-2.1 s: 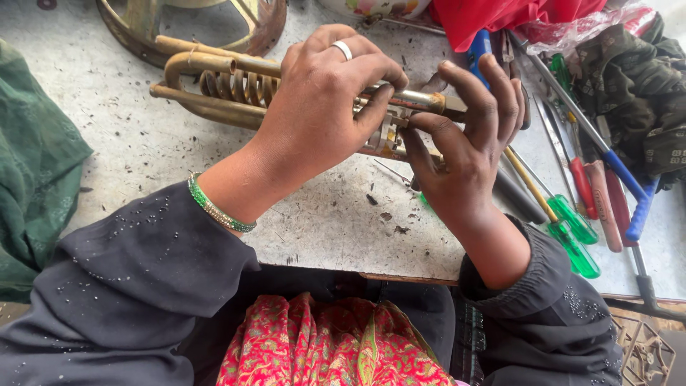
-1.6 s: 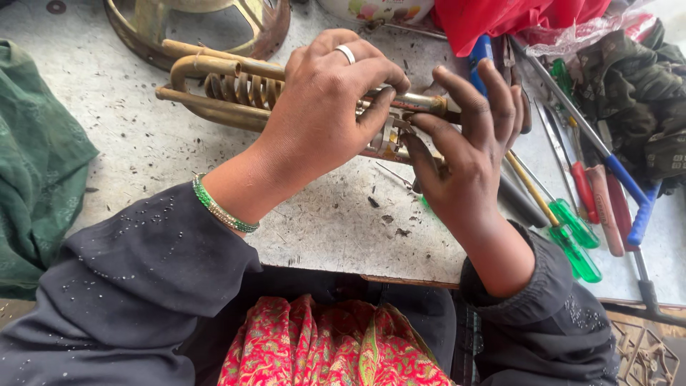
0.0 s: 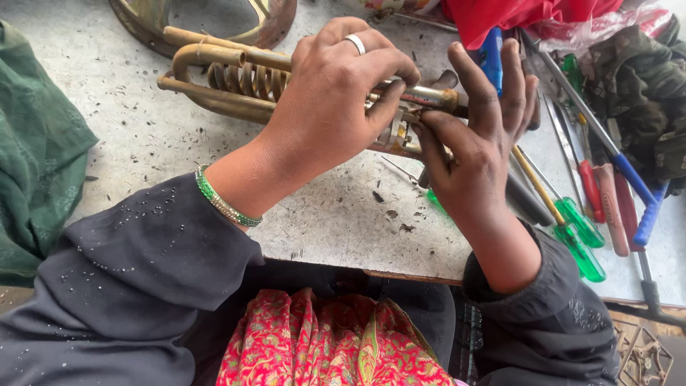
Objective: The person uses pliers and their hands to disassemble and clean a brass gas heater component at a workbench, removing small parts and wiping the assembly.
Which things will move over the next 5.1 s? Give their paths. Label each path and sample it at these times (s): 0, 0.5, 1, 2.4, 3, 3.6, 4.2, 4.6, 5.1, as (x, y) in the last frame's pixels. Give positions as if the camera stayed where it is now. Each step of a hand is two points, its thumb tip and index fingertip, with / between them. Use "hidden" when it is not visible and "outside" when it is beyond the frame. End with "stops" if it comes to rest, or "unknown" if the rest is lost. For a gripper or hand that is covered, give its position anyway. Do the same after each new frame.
brass coiled heater assembly: (325, 102) (328, 101) (326, 102) (328, 98) (327, 99) (332, 101) (346, 101) stops
right hand: (412, 121)/(421, 125) (412, 128)/(424, 126) (412, 123)/(419, 131) (421, 127)/(429, 130) (419, 124)/(423, 126) (418, 133)/(427, 131) (418, 128)/(425, 131) (409, 126)/(422, 130) (415, 135)/(427, 136)

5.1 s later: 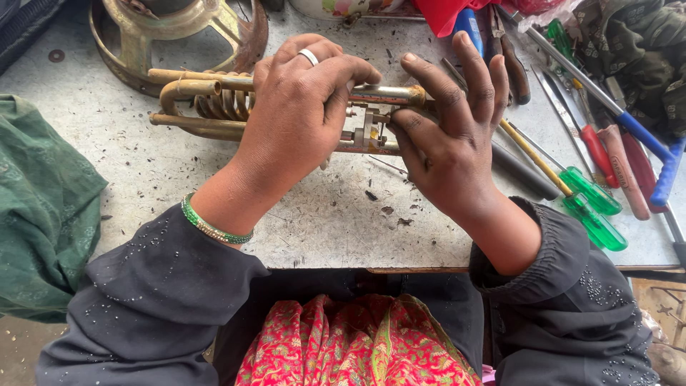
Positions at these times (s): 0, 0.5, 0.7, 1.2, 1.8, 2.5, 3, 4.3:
brass coiled heater assembly: (313, 113) (306, 114) (313, 113) (326, 113) (314, 111) (317, 121) (304, 122) (303, 132)
needle-nose pliers: (506, 58) (506, 58) (506, 58) (506, 58) (506, 58) (506, 58) (506, 58) (408, 258)
left hand: (350, 82)/(371, 82) (363, 94)/(370, 82) (367, 99)/(370, 84) (367, 104)/(376, 89) (361, 104)/(368, 90) (374, 103)/(362, 96) (366, 100)/(358, 87) (368, 116)/(363, 101)
right hand: (391, 131)/(403, 130) (414, 122)/(414, 113) (434, 123)/(429, 107) (400, 150)/(404, 135) (387, 151)/(387, 134) (642, 108)/(640, 102) (644, 149)/(649, 144) (406, 245)/(404, 205)

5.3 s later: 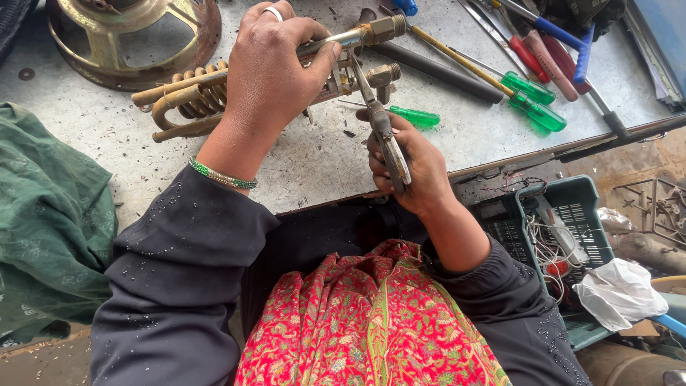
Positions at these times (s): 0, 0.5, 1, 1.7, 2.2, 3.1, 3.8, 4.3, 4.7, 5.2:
needle-nose pliers: (382, 124) (388, 120) (383, 121) (378, 124) (475, 137) (369, 68) (376, 66) (385, 61) (393, 61) (385, 78)
left hand: (331, 48)/(320, 37) (330, 46)/(322, 37) (331, 49)/(322, 37) (349, 48)/(335, 39) unknown
right hand: (391, 136)/(364, 112) (388, 135)/(372, 102) (389, 130)/(360, 105) (368, 153)/(361, 134) (468, 165)/(455, 140) (364, 88)/(354, 81) (372, 79)/(357, 63) (429, 4)/(354, 66) (412, 70)/(369, 56) (408, 62)/(363, 58)

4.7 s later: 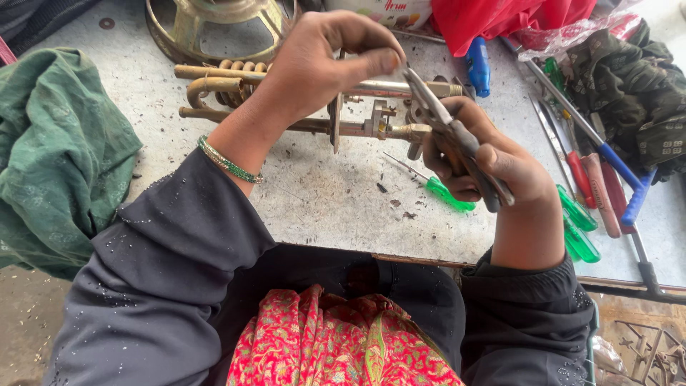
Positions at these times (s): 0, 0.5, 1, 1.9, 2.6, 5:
needle-nose pliers: (456, 135) (441, 148) (474, 138) (519, 126) stops
tiny metal screw: (406, 64) hidden hidden (424, 96) (424, 98) hidden
left hand: (396, 74)/(399, 60) (399, 96)/(406, 77) (387, 69)/(393, 55) (420, 98)/(420, 80) (421, 109)/(422, 91) unknown
right hand: (472, 152)/(430, 117) (469, 141)/(423, 118) (478, 157)/(462, 100) (432, 98)/(439, 86) (426, 110)/(427, 99) (468, 68)/(462, 61)

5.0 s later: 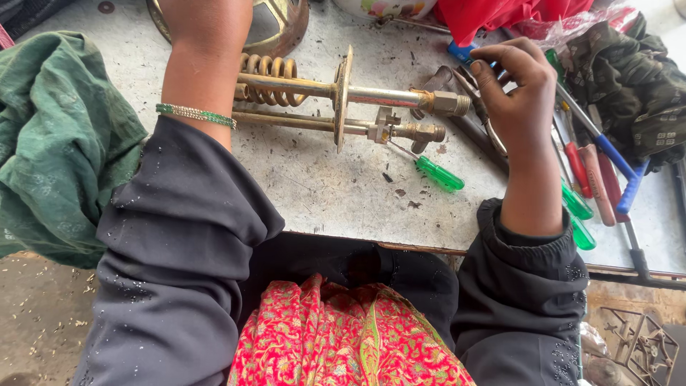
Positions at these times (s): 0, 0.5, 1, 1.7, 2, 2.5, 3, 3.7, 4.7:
brass coiled heater assembly: (324, 105) (324, 105) (324, 105) (337, 106) (338, 100) (338, 102) (341, 113) (339, 112) (335, 110)
needle-nose pliers: (488, 116) (488, 116) (494, 117) (501, 118) (535, 109) (439, 217) (428, 205) (423, 203) (420, 200)
right hand: (480, 66)/(475, 59) (477, 72)/(472, 62) (474, 98)/(476, 89) (531, 122)/(526, 101) (558, 108)/(548, 83) (426, 227)/(411, 204) (423, 210)/(400, 190) (430, 215)/(397, 189) (407, 217)/(405, 191)

